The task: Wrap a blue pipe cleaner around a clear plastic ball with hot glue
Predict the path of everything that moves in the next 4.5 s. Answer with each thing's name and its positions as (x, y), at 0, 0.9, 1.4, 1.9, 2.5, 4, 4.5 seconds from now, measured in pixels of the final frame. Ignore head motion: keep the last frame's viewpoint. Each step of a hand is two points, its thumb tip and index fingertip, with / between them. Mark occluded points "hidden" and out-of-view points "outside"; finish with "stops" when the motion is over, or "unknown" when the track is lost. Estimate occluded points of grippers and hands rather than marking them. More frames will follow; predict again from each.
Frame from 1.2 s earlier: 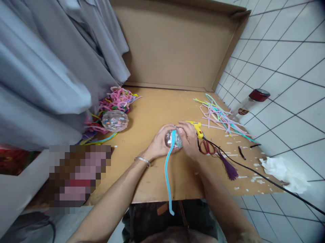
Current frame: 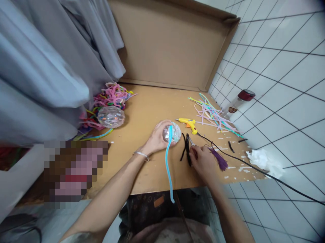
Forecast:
clear faceted plastic ball: (172, 134) (171, 133) (167, 129) (170, 132) stops
long blue pipe cleaner: (167, 163) (167, 163) (163, 157) (167, 160) stops
yellow hot glue gun: (189, 124) (200, 123) (201, 125) (201, 125) (203, 122) (202, 120) (200, 122)
red-handled scissors: (193, 144) (188, 138) (185, 132) (194, 128) stops
left hand: (175, 143)/(173, 126) (174, 142)/(173, 125) (171, 137)/(166, 120) (173, 140)/(171, 124) stops
right hand: (192, 152)/(193, 149) (204, 129)/(206, 128) (179, 141)/(185, 137) (191, 133)/(193, 134) (205, 129)/(208, 128) (203, 126)/(205, 125) (204, 129)/(206, 125)

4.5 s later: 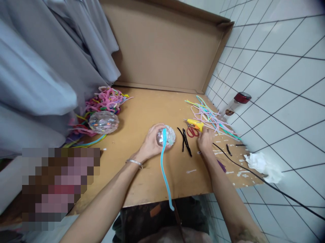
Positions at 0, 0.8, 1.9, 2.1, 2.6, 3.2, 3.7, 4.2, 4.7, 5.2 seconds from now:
long blue pipe cleaner: (162, 168) (160, 170) (171, 166) (177, 164) (190, 153) (188, 154) (185, 156) (182, 167) (181, 170) (174, 171)
right hand: (201, 132)/(202, 128) (177, 130)/(170, 127) (167, 139)/(165, 134) (167, 138)/(166, 136) (169, 137)/(165, 138) (168, 138)/(162, 140) (167, 139)/(162, 139) (174, 137)/(166, 134) (172, 137)/(165, 132) (174, 133)/(170, 131)

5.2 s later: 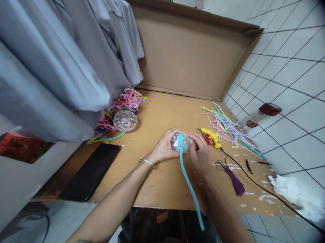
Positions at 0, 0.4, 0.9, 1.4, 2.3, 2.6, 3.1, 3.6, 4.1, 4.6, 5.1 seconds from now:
long blue pipe cleaner: (187, 180) (179, 185) (178, 184) (179, 184) (204, 173) (200, 172) (211, 158) (209, 159) (206, 164) (175, 183) (226, 146)
right hand: (191, 140)/(186, 137) (193, 136)/(185, 133) (192, 137)/(184, 135) (190, 138)/(183, 136) (183, 144)/(182, 134) (184, 143)/(180, 141) (186, 144)/(182, 143) (184, 145)/(179, 145) (181, 147)/(176, 146) (184, 146)/(180, 141) (187, 140)/(184, 138)

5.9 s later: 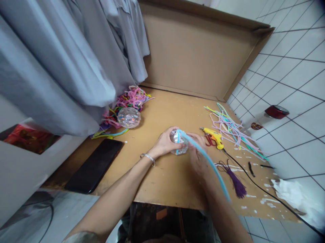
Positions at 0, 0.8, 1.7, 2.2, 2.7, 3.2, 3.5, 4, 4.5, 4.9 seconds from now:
long blue pipe cleaner: (207, 157) (213, 150) (201, 130) (196, 183) (206, 177) (204, 144) (195, 162) (203, 154) (210, 153) (216, 145)
yellow hot glue gun: (214, 136) (214, 136) (214, 136) (214, 136) (214, 136) (213, 133) (215, 131) (205, 129) (200, 129) (200, 128)
right hand: (190, 141)/(182, 137) (185, 142)/(179, 134) (202, 132)/(199, 128) (195, 137)/(185, 134) (191, 136)/(187, 131) (209, 134)/(217, 139) (212, 133)/(218, 137) (203, 133)/(208, 130) (199, 134)/(204, 130) (199, 134)/(205, 130)

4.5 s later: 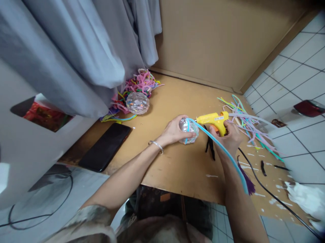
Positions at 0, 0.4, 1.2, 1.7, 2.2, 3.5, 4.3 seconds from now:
long blue pipe cleaner: (222, 147) (232, 140) (234, 139) (232, 143) (229, 151) (221, 152) (218, 151)
yellow hot glue gun: (214, 121) (215, 120) (216, 120) (216, 121) (218, 121) (228, 124) (220, 123)
right hand: (212, 127)/(218, 123) (212, 126)/(219, 122) (213, 127)/(221, 123) (214, 127)/(221, 123) (217, 127)/(222, 124) (226, 128)/(229, 128) (217, 127)/(223, 128)

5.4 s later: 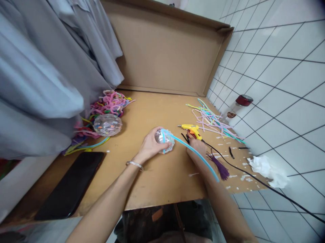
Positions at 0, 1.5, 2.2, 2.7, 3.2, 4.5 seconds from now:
short black pipe cleaner pieces: (186, 140) (196, 157) stops
right hand: (190, 144)/(190, 141) (171, 138)/(166, 137) stops

